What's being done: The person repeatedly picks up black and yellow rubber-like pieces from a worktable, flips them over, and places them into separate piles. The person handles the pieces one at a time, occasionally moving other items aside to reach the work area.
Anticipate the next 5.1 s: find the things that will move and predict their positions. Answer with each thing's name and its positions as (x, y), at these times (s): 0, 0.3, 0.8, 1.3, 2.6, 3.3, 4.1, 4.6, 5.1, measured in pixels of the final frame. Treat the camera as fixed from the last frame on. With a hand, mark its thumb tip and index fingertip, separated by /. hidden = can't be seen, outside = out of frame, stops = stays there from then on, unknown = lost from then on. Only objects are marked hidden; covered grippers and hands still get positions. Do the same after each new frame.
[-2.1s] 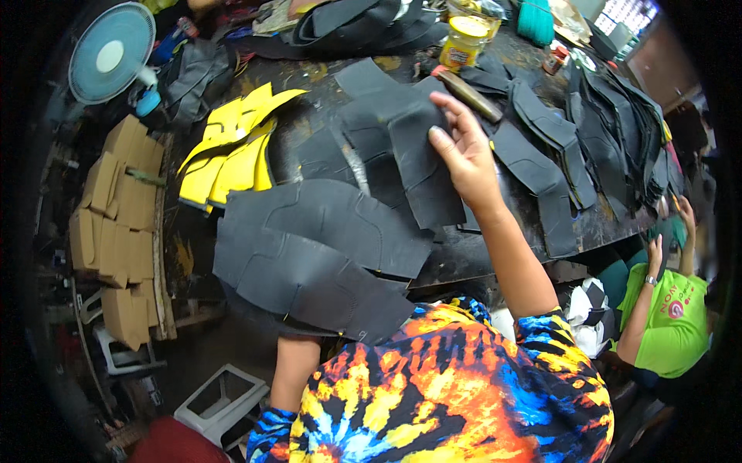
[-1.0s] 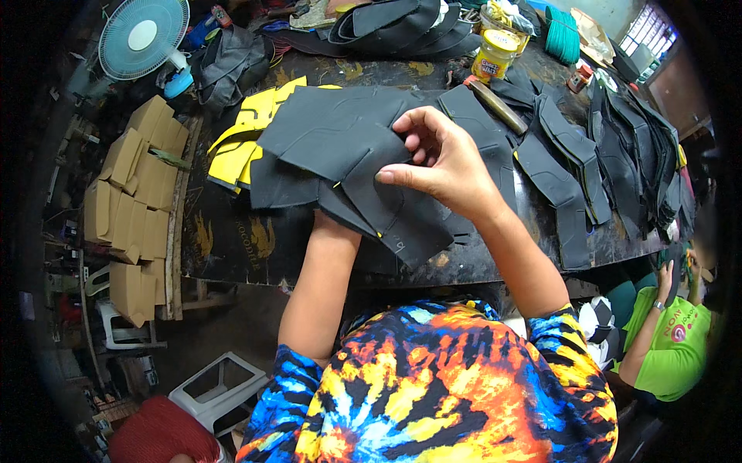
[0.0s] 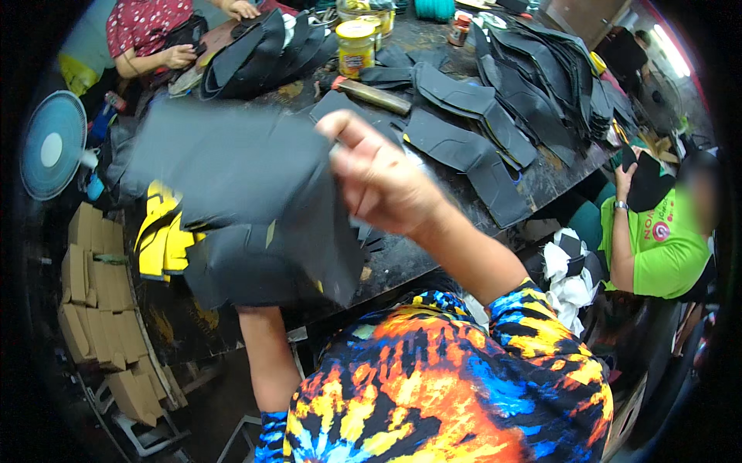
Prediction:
black rubber piece: (261, 179) (283, 376) (324, 298) (366, 147) (308, 111) (264, 114) (256, 113) hidden hidden
black rubber piece: hidden hidden hidden hidden hidden hidden (222, 178) (250, 100) (237, 111)
right hand: (337, 156)/(322, 138) (353, 355)/(307, 345) (427, 262)/(387, 240) (400, 133)/(389, 101) (336, 108)/(305, 89) (284, 86)/(273, 69) (267, 202)/(243, 126) (277, 140)/(264, 56) (283, 138)/(267, 60)

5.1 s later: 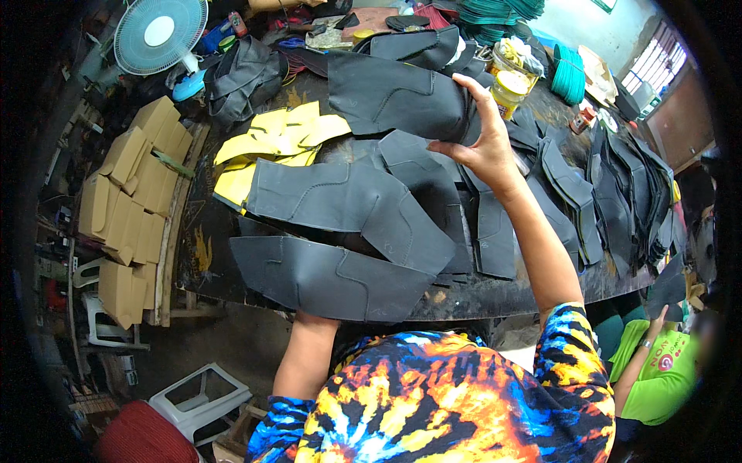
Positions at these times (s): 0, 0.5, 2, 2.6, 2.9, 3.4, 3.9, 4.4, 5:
black rubber piece: (400, 98) (392, 92) hidden hidden (415, 109) stops
black rubber piece: hidden hidden (459, 152) (449, 168) (421, 173) hidden hidden hidden hidden
black rubber piece: hidden hidden (367, 222) (333, 250) (363, 215) (414, 177) (431, 199) stops
black rubber piece: hidden hidden (320, 275) (283, 307) (310, 266) (329, 251) (326, 236) (384, 225) (404, 218)
right hand: (432, 145)/(455, 74) (416, 101)/(408, 60) (482, 111)/(481, 100) (479, 169)/(483, 146) (454, 200)/(465, 169) (431, 178)/(427, 153) (435, 205)/(448, 169) (402, 244)/(401, 193) (458, 230)/(459, 210)

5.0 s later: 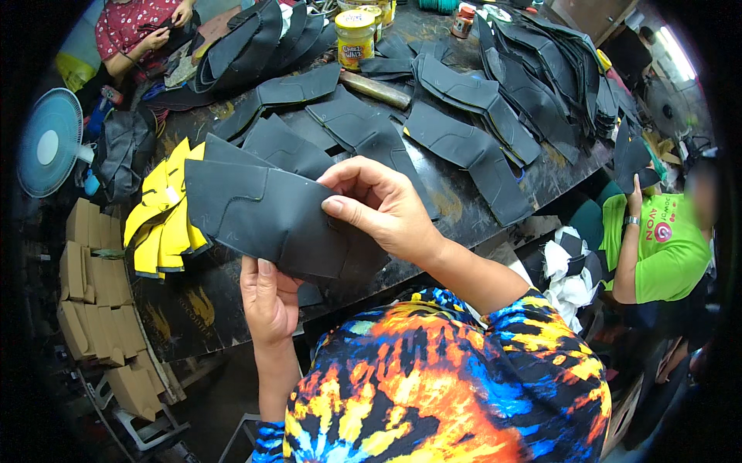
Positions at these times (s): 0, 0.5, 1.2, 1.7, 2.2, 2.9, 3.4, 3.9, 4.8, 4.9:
black rubber piece: (284, 218) (350, 119) (455, 82) stops
black rubber piece: (232, 156) (274, 213) (293, 209) (274, 190) (467, 73) (548, 84) (523, 97) hidden hidden hidden
yellow and black rubber piece: (160, 194) (160, 194) (160, 194) (160, 194) (160, 194) (160, 194) (160, 194) (160, 194) (117, 187) (137, 195)
left hand: (264, 264)/(261, 225) (264, 260)/(254, 225) (261, 233)/(253, 201) (269, 228)/(254, 195) (235, 265)/(234, 254) (230, 265)/(230, 255) (209, 281)/(194, 276) (126, 252)/(115, 226) (100, 216)/(94, 216) (120, 223)/(114, 219)
right hand: (325, 212)/(320, 188) (428, 106)/(427, 99) (495, 76)/(500, 69) (291, 188)/(283, 157) (503, 66)/(490, 43) (592, 114)/(583, 92) (505, 150)/(506, 134) (283, 182)/(266, 156) (222, 210)/(193, 158) (225, 209)/(194, 157)

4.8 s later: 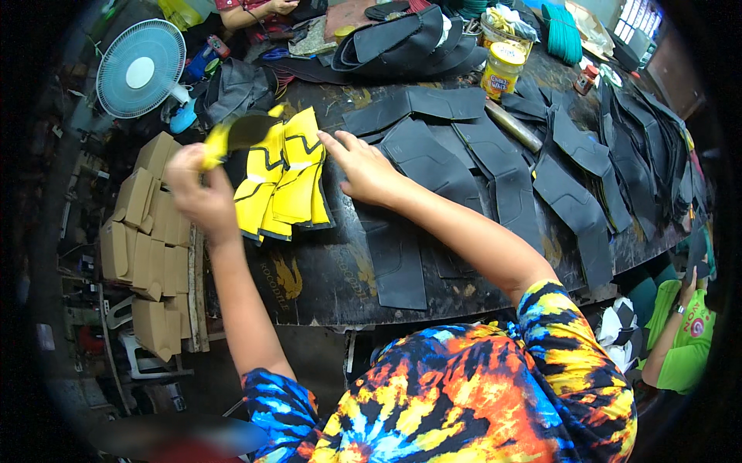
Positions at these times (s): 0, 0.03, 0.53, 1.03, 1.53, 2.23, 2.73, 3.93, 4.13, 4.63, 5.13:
yellow and black rubber piece: (241, 133) (260, 148) (260, 192) (263, 198) stops
yellow and black rubber piece: (299, 174) (299, 174) (299, 168) (354, 77) (384, 151) (367, 146) (409, 188) (373, 195) (355, 175) (339, 161) (384, 97)
left hand: (210, 155)/(205, 152) (230, 168)/(227, 163) (257, 213)/(248, 196) (258, 210)/(244, 198) (382, 195)/(419, 162) (361, 187)/(411, 154) (356, 164)/(403, 150) (330, 203)/(367, 180) (333, 198)/(359, 177) (333, 185)/(344, 160) (308, 196)/(325, 172)
right hand: (335, 190)/(321, 133) (338, 190)/(321, 132) (309, 175)/(293, 169) (366, 66)/(357, 58) (360, 104)/(349, 98) (412, 231)/(441, 131) (446, 153)/(430, 136) (398, 190)/(397, 163) (383, 232)/(397, 140) (377, 199)/(372, 122) (406, 104)/(384, 70)

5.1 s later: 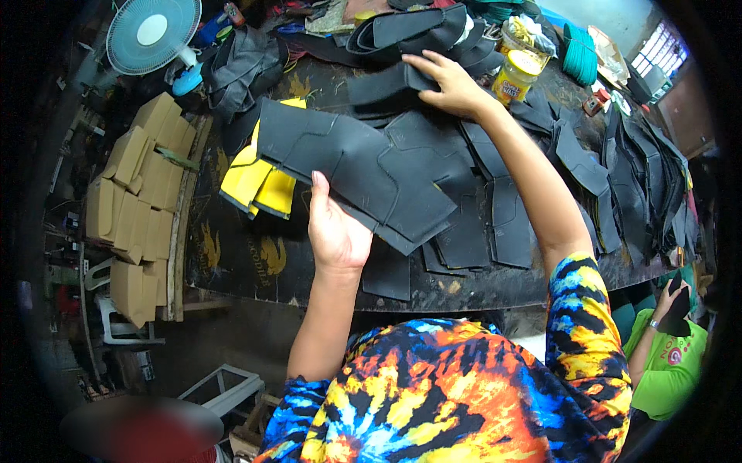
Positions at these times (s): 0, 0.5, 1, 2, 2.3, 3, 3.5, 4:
yellow and black rubber piece: (400, 84) (427, 95) stops
yellow and black rubber piece: (354, 168) (346, 156) (407, 141) (670, 167) (608, 192) hidden hidden hidden
yellow and black rubber piece: hidden hidden (396, 209) (378, 180) (373, 179) (388, 171) (368, 172) (480, 72)
left hand: (315, 171)/(335, 149) (324, 163)/(346, 140) (368, 168)/(385, 149) (333, 168)/(359, 146) (334, 170)/(354, 151) (323, 166)/(373, 144) (318, 187)/(345, 155) (307, 201)/(313, 188)
right hand: (422, 96)/(406, 58) (372, 194)/(372, 112) (432, 170)/(442, 140) (675, 217)/(680, 190) (607, 187)/(605, 179) (445, 168)/(435, 139) (392, 171)/(389, 162) (523, 78)/(510, 51)

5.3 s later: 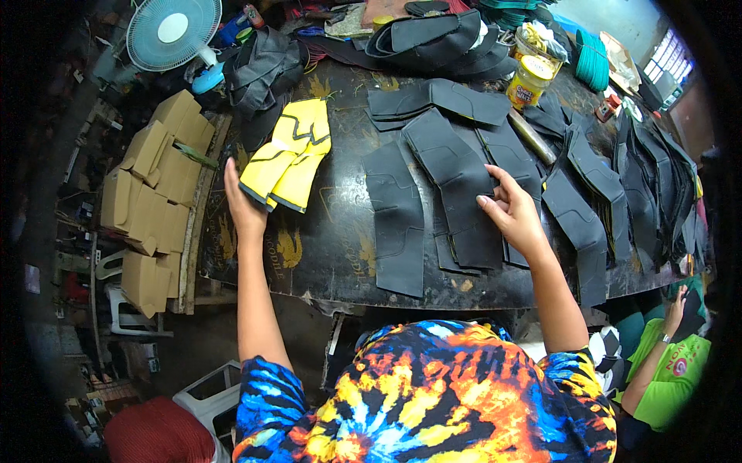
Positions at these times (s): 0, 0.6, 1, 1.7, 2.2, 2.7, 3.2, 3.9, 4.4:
yellow and black rubber piece: (284, 154) (284, 108) (357, 148) (386, 158) (478, 152) (618, 205) (598, 169) (598, 169) hidden
yellow and black rubber piece: hidden hidden (351, 89) (372, 101) (385, 187) (360, 169) (401, 160) (434, 166) (469, 51)
yellow and black rubber piece: hidden hidden hidden hidden (362, 224) (345, 218) (378, 212) (380, 210) (338, 233)
left hand: (266, 186)/(233, 160) (283, 123)/(272, 115) (304, 135)/(337, 117) (366, 160)/(402, 143) (307, 172)/(341, 145) (283, 167)/(313, 140) (340, 167)/(377, 147) (348, 176)/(375, 148) (276, 210)/(305, 172)
right hand: (480, 201)/(486, 170) (474, 191)/(479, 144) (396, 207)/(420, 105) (429, 171)/(443, 150) (517, 138)/(512, 131) (639, 219)/(640, 210) (607, 220)/(611, 212) (453, 148)/(453, 141) (488, 42)/(474, 25)

